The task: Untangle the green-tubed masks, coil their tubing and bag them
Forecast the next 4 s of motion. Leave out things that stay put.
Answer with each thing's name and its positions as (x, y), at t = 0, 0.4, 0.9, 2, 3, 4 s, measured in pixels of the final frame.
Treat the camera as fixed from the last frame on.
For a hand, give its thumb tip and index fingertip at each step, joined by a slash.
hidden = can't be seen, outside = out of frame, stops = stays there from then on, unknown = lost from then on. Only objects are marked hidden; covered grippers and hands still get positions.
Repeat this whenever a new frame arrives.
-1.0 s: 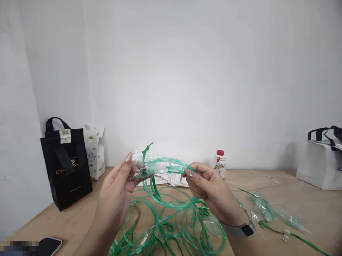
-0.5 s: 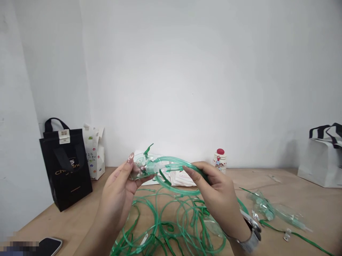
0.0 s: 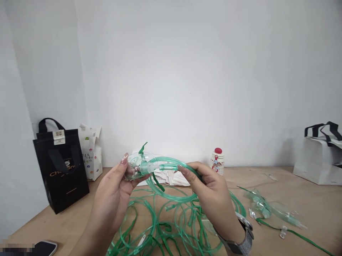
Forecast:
oxygen mask with coiled green tubing: (158, 171) (157, 172) (157, 174) (158, 176) (158, 180) (159, 175)
left hand: (127, 157)/(136, 156) (125, 157)/(133, 163) (128, 157)/(134, 160) (131, 161)/(137, 158) (127, 162)/(135, 160) (134, 164)/(140, 159)
right hand: (181, 167)/(179, 173) (184, 163)/(181, 170) (181, 163)/(178, 170) (183, 163)/(182, 173) (187, 162)/(186, 172) (184, 161)/(181, 168)

